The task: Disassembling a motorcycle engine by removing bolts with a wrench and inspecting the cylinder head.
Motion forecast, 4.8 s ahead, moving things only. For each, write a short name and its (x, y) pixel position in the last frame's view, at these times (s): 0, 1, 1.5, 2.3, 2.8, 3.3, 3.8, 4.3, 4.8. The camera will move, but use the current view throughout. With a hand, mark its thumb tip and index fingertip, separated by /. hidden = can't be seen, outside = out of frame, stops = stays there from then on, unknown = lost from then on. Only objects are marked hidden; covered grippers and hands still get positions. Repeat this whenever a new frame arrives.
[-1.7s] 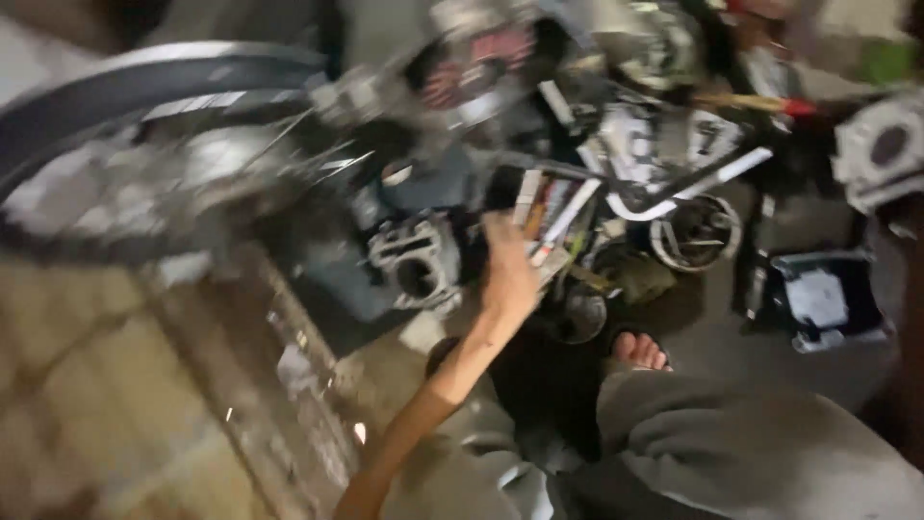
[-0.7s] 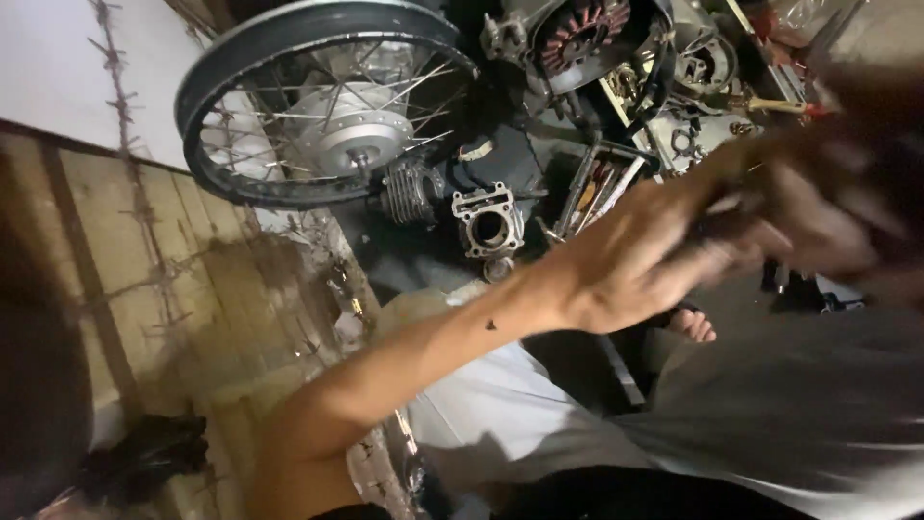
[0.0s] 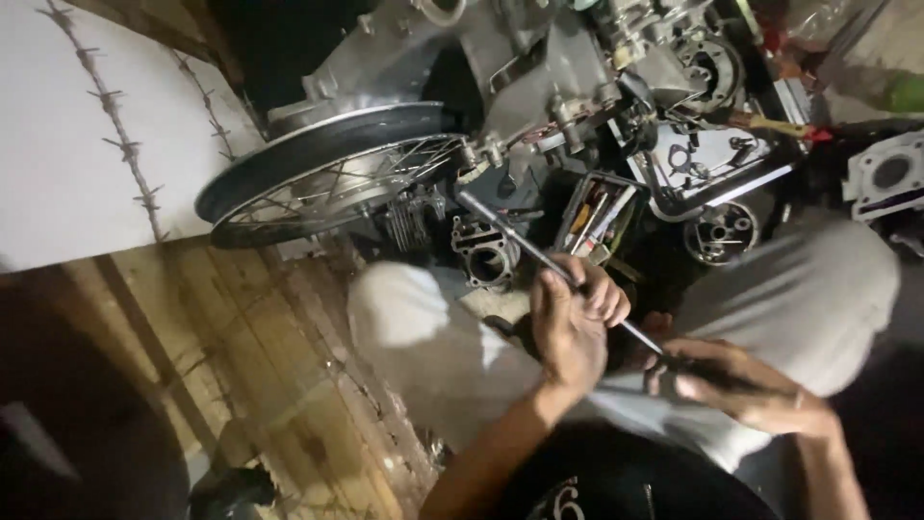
black T-handle socket wrench: (599, 300) (576, 314) (569, 309) (566, 308) (583, 315) (574, 303) (554, 316) (567, 307) (577, 316)
left hand: (544, 277)/(574, 274) (500, 193)/(542, 181) (499, 191)/(544, 180) (498, 193)/(531, 180) (495, 193)/(516, 190) (505, 200)/(539, 182) (497, 193)/(519, 187) (497, 196)/(532, 171) (503, 228)/(529, 218)
right hand: (682, 392)/(650, 371) (607, 383)/(585, 383) (603, 392)/(582, 385) (624, 394)/(594, 394) (610, 446)/(650, 387) (642, 409)/(612, 410) (644, 479)/(617, 390) (633, 421)/(597, 395) (648, 396)/(639, 388)

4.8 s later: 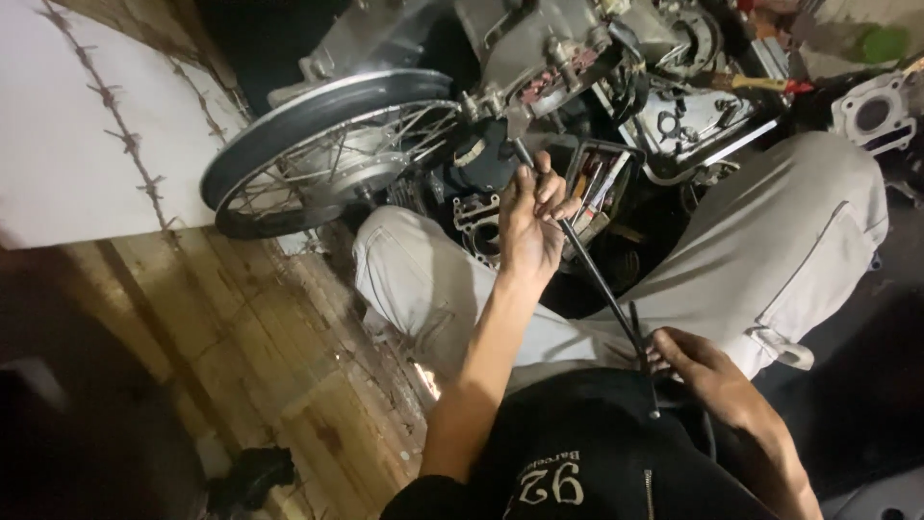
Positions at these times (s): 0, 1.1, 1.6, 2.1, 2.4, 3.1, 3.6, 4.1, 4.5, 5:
black T-handle socket wrench: (589, 263) (736, 269) (635, 257) (605, 243) (608, 244) (692, 212) (687, 207) (695, 216) (689, 218) (682, 224)
left hand: (519, 173)/(544, 163) (508, 144)/(517, 139) (499, 179)/(544, 141) (529, 163)/(557, 143) (536, 158)/(566, 139) (625, 109)/(658, 91) (624, 104)/(658, 84) (633, 110)/(661, 108) (625, 102)/(645, 110) (624, 110)/(641, 107)
right hand: (660, 341)/(649, 341) (923, 347)/(797, 337) (718, 333)/(690, 310) (670, 319)/(649, 311) (672, 324)/(652, 313) (740, 291)/(703, 281) (739, 283)/(701, 275) (768, 283)/(701, 290) (707, 358)/(739, 303) (769, 325)/(710, 361)

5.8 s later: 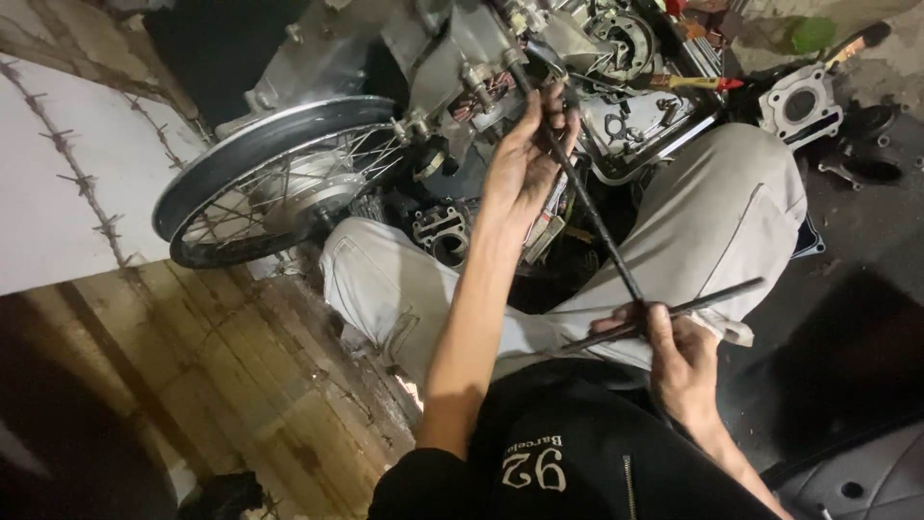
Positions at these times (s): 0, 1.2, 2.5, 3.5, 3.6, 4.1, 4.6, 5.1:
black T-handle socket wrench: (589, 209) (591, 197) (592, 206) (506, 250) stops
left hand: (529, 103)/(551, 89) (536, 99)/(551, 97) (526, 100)/(551, 110) (432, 162)/(459, 175) stops
right hand: (657, 308)/(626, 325) (616, 291)/(630, 311) (616, 276)/(637, 323) (548, 318)/(566, 358) (546, 318)/(566, 358) (551, 321)/(570, 360) (555, 319)/(566, 359) (552, 328)/(568, 360)

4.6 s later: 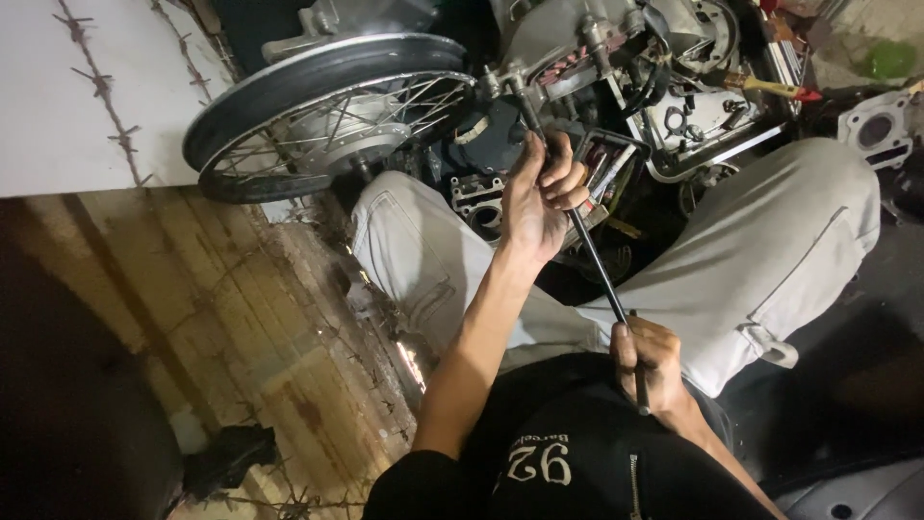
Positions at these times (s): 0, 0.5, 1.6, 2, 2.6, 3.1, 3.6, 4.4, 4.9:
black T-handle socket wrench: (588, 243) (586, 246) (577, 247) (582, 246) (614, 241) (614, 248) (606, 250) (599, 229) (598, 232)
left hand: (528, 132)/(558, 151) (530, 131)/(557, 153) (529, 135)/(560, 130) (530, 122)/(551, 126) (559, 112)/(596, 107) (567, 130)/(579, 120) (558, 139)/(594, 124) (560, 126)/(585, 118) (555, 124)/(567, 115)
right hand: (621, 327)/(620, 368) (614, 334)/(619, 368) (646, 317)/(630, 377) (673, 300)/(634, 290) (688, 350)/(642, 353) (637, 383)/(666, 355) (660, 339)/(645, 348) (643, 327)/(638, 326) (609, 355)/(726, 337)

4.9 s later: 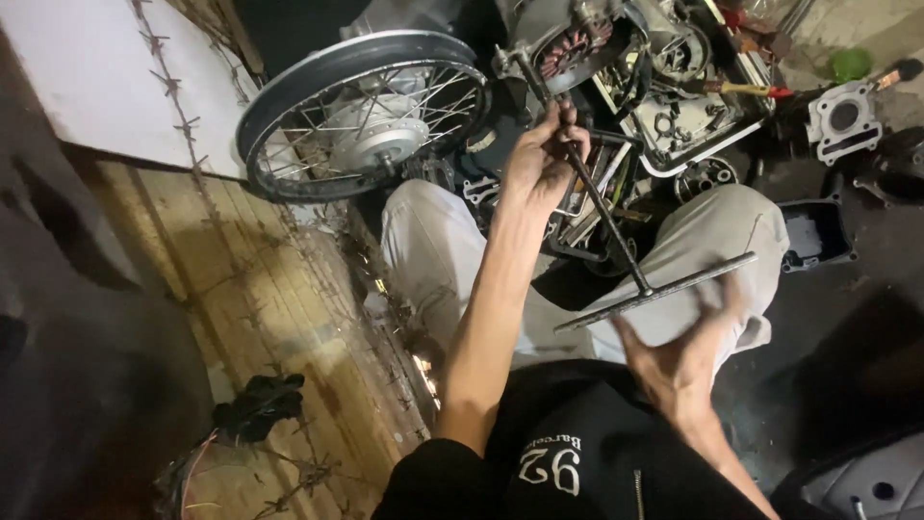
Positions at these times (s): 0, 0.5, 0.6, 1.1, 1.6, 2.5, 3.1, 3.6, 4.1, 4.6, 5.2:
black T-handle socket wrench: (595, 195) (595, 203) (600, 200) (601, 199) (589, 201) (581, 208) (600, 196) (604, 194) (589, 187) (585, 182) (659, 247)
left hand: (550, 109)/(561, 100) (551, 104)/(563, 96) (551, 103)/(573, 92) (555, 105)/(565, 98) (547, 111)/(562, 104) (546, 109)/(562, 107) (556, 99)/(566, 100) (563, 99)/(576, 92) (560, 98)/(563, 92) (559, 91)/(565, 84) (564, 174)/(600, 171)
right hand: (612, 308)/(721, 266) (635, 288)/(604, 283) (661, 278)/(612, 280) (640, 315)/(685, 295) (660, 281)/(625, 307) (640, 287)/(613, 323) (619, 285)/(636, 242) (680, 268)/(609, 295) (625, 298)/(649, 250) (635, 251)/(601, 270) (714, 276)/(689, 297)

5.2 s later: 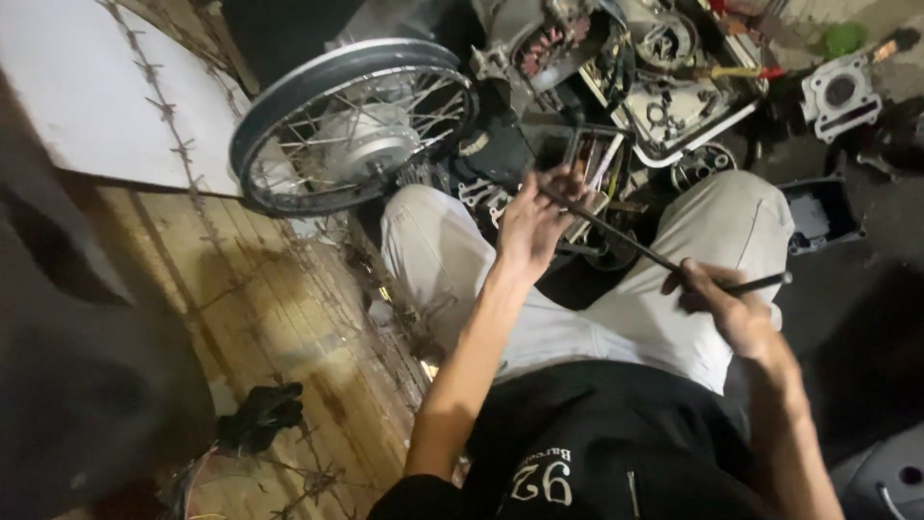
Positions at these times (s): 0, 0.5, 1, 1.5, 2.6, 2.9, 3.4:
black T-handle socket wrench: (628, 241) (583, 261) (666, 212) (658, 175) (691, 242) (678, 231) (688, 238)
left hand: (529, 174)/(565, 170) (486, 215)/(499, 196) (535, 200)/(534, 189) (560, 197)/(569, 182) (639, 212)/(627, 202) (655, 288)/(657, 271) (656, 259)/(648, 260)
right hand: (686, 267)/(665, 290) (631, 309)/(624, 294) (714, 189)/(709, 214) (718, 164)/(722, 190) (734, 227)/(740, 241) (719, 206)/(726, 208) (728, 227)/(728, 223)

